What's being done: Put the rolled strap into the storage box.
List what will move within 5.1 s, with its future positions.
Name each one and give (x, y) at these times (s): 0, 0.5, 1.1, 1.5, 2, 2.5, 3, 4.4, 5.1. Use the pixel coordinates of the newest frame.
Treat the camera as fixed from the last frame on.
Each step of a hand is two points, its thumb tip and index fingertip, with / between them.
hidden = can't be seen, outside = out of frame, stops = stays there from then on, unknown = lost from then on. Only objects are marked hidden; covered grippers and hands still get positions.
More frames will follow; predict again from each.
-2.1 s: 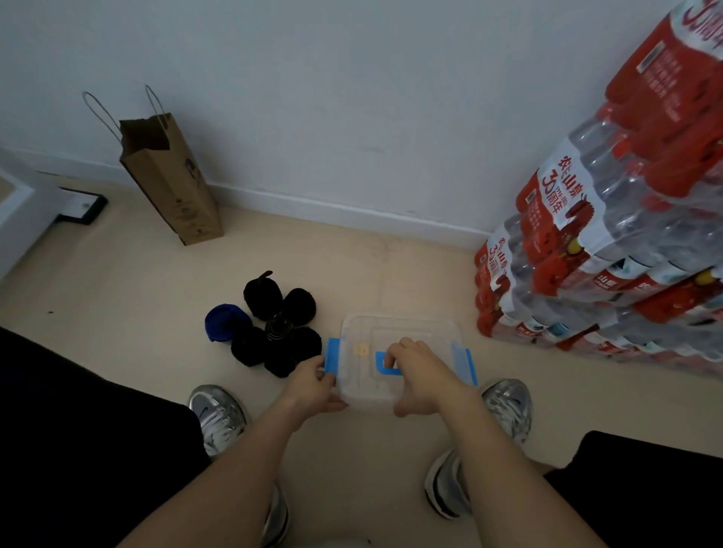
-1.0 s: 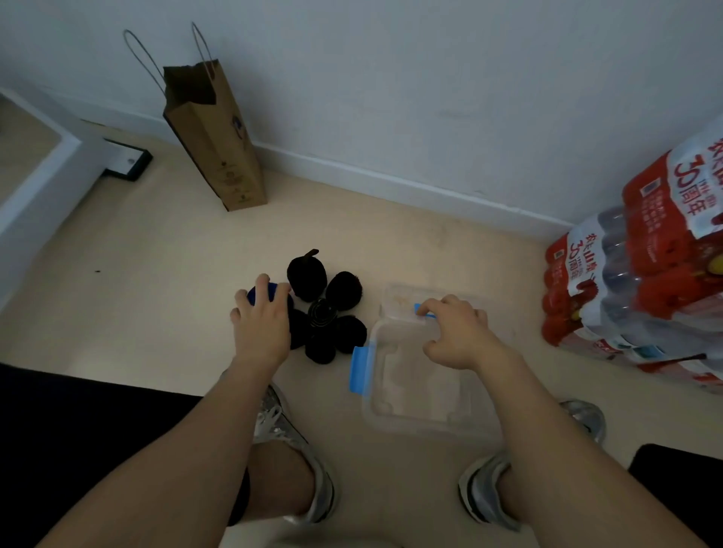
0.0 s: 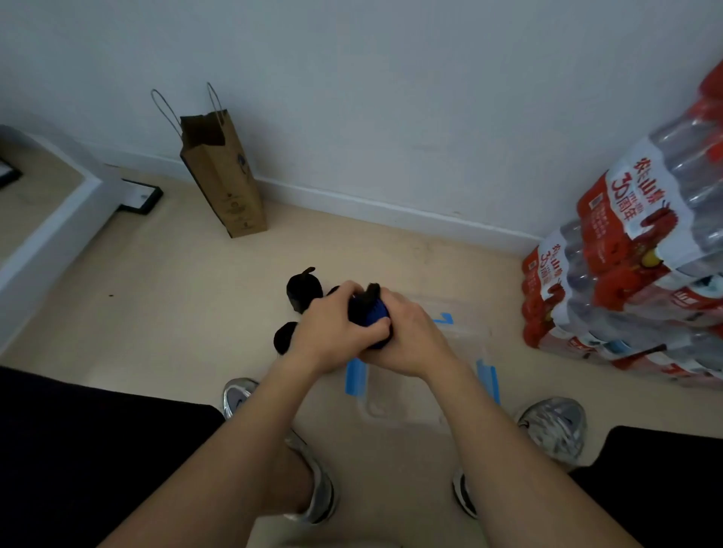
blue rolled strap: (372, 318) (398, 385) (387, 397) stops
black rolled strap with tab: (303, 290) (303, 290) (303, 290) (303, 290) (305, 300) (342, 279) (428, 363) (388, 358) (388, 358)
black rolled strap: (286, 338) (286, 338) (286, 338) (286, 338) (286, 338) (286, 338) (286, 338) (286, 340) (329, 315)
left hand: (386, 321)/(365, 302) (366, 399)/(357, 400) (368, 386)/(360, 389) (322, 300)/(321, 296) (303, 312)/(309, 288) (354, 283)/(331, 256) (397, 398)/(385, 364) (288, 369)/(294, 319) (351, 324)/(313, 310)
right hand: (358, 353)/(364, 304) (401, 411)/(397, 378) (398, 403)/(401, 381) (382, 367)/(390, 369) (400, 368)/(400, 370) (395, 344)/(410, 343) (420, 384)/(434, 350) (404, 371)/(415, 393) (389, 352)/(400, 324)

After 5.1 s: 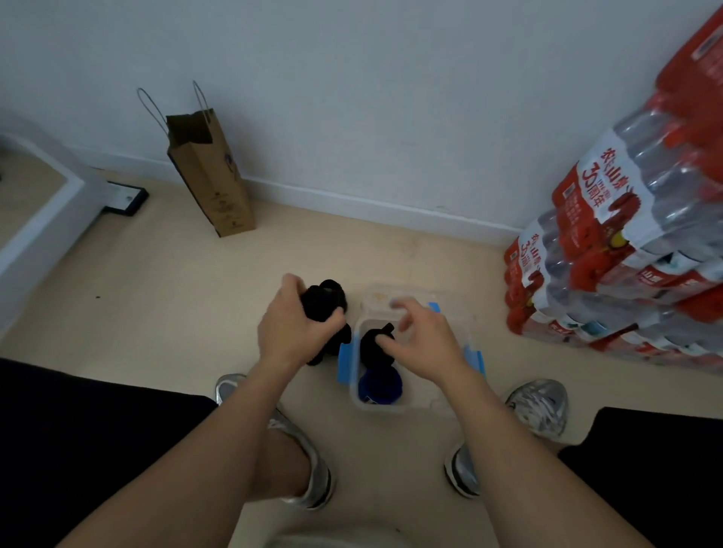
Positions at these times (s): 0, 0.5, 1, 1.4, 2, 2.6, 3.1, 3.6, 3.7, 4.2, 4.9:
black rolled strap: (320, 303) (429, 376) (415, 390) stops
black rolled strap: (333, 289) (333, 289) (333, 289) (333, 295) (357, 274) (433, 349) (410, 349) stops
black rolled strap with pale edges: (309, 318) (309, 318) (309, 318) (309, 318) (309, 318) (309, 318) (309, 318) (309, 317) (309, 319) (306, 303) (451, 357)
left hand: (341, 312)/(304, 299) (367, 424)/(361, 370) (366, 335)/(345, 333) (333, 312)/(342, 285) (364, 278)/(346, 258) (377, 416)/(380, 367) (383, 399)/(374, 369) (321, 346)/(321, 313) (318, 344)/(320, 317) (298, 317)/(302, 288) (414, 385)/(420, 368)
right hand: (378, 338)/(388, 312) (422, 392)/(430, 363) (414, 387)/(417, 365) (422, 363)/(415, 366) (416, 317)/(426, 321) (432, 370)/(433, 334) (406, 352)/(418, 357) (411, 349)/(418, 369) (411, 350)/(417, 364) (414, 347)/(423, 349) (451, 375)/(454, 361)

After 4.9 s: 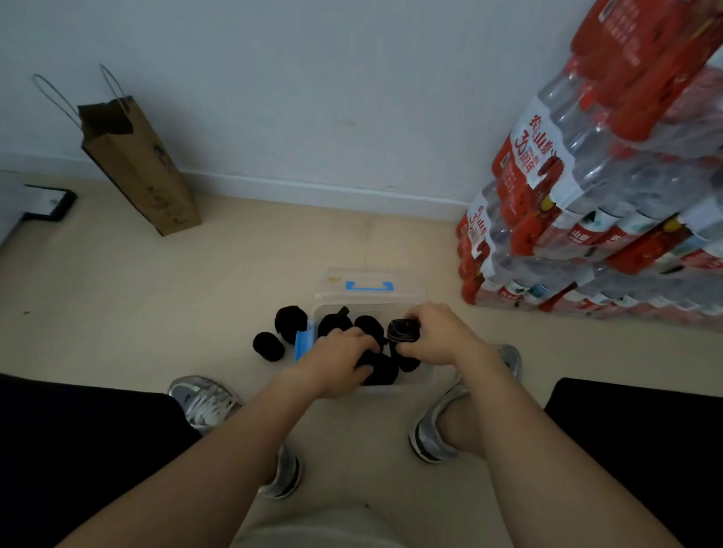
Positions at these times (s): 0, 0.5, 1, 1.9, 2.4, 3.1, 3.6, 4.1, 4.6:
black rolled strap with pale edges: (403, 332) (397, 347) (403, 367) stops
small black rolled strap: (268, 346) (268, 346) (268, 346) (264, 346) (367, 314) (393, 339) (387, 344) stops
black rolled strap: (291, 323) (291, 323) (291, 323) (291, 323) (291, 323) (291, 323) (291, 323) (295, 316) (278, 292)
left hand: (369, 364)/(375, 347) (361, 393)/(369, 366) (354, 391)/(373, 365) (268, 339)/(258, 340) (372, 304)/(356, 307) (359, 398)/(375, 364) (360, 399)/(377, 363) (285, 331)/(296, 302) (286, 298)/(269, 280)
right hand: (404, 350)/(407, 336) (407, 359)/(402, 343) (415, 353)/(409, 348) (387, 344)/(383, 348) (361, 329)/(362, 303) (394, 349)/(391, 338) (392, 351)/(397, 335) (390, 349)/(387, 351) (409, 310)/(399, 309)

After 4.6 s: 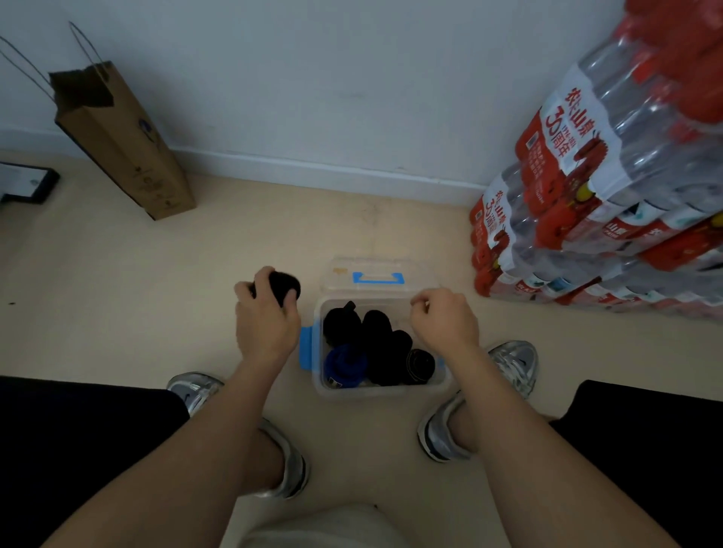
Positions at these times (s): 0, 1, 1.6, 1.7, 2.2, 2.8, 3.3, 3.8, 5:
clear storage box with blue latches: (377, 347) (377, 347) (377, 347) (377, 347) (377, 347) (377, 347) (380, 348) (378, 350) (374, 324)
clear lid with blue handle: (378, 277) (378, 277) (378, 277) (378, 277) (378, 277) (382, 284) (383, 343) (380, 344) (376, 315)
blue rolled strap: (346, 366) (346, 366) (346, 366) (346, 366) (346, 366) (346, 366) (346, 366) (346, 366) (342, 335)
black rolled strap with tab: (341, 325) (341, 325) (341, 325) (341, 325) (341, 325) (341, 325) (341, 325) (341, 325) (343, 295)
black rolled strap: (376, 327) (376, 327) (376, 327) (376, 327) (376, 327) (376, 327) (376, 327) (376, 327) (373, 297)
black rolled strap: (281, 288) (420, 319) (411, 322) (411, 321) (407, 320) (412, 331) (412, 331) (412, 331) (411, 297)
left hand: (290, 293)/(271, 273) (416, 385)/(412, 338) (410, 383)/(400, 351) (411, 384)/(400, 349) (403, 378)/(400, 349) (315, 315)/(315, 310) (336, 333)/(311, 335) (320, 352)/(309, 352) (325, 308)/(308, 314)
right hand: (423, 307)/(411, 305) (403, 327)/(434, 309) (404, 330)/(419, 315) (423, 335)/(425, 320) (403, 328)/(408, 329) (396, 304)/(386, 289) (395, 366)/(398, 366) (428, 347)/(448, 347) (429, 314)/(440, 323)

